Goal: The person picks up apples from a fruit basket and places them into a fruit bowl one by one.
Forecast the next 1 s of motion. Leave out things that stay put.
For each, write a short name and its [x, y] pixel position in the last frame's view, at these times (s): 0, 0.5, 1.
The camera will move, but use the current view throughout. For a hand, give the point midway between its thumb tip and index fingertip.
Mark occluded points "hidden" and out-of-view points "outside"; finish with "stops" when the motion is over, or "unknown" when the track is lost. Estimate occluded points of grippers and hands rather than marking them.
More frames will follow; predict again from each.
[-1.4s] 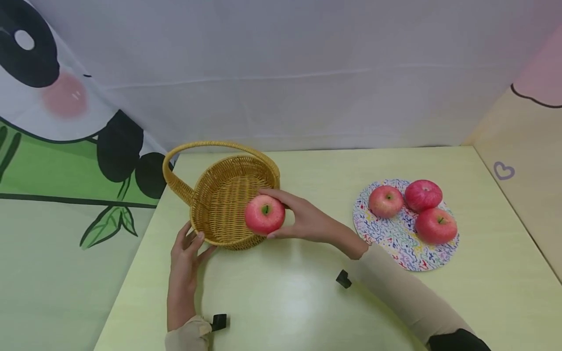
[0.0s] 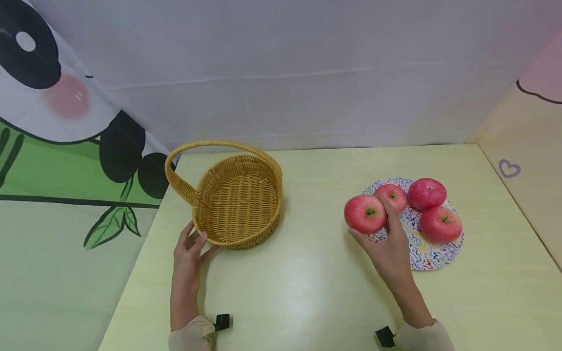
red apple: [365, 214] [385, 223] [396, 230]
right hand: [357, 213] [376, 219] [388, 225]

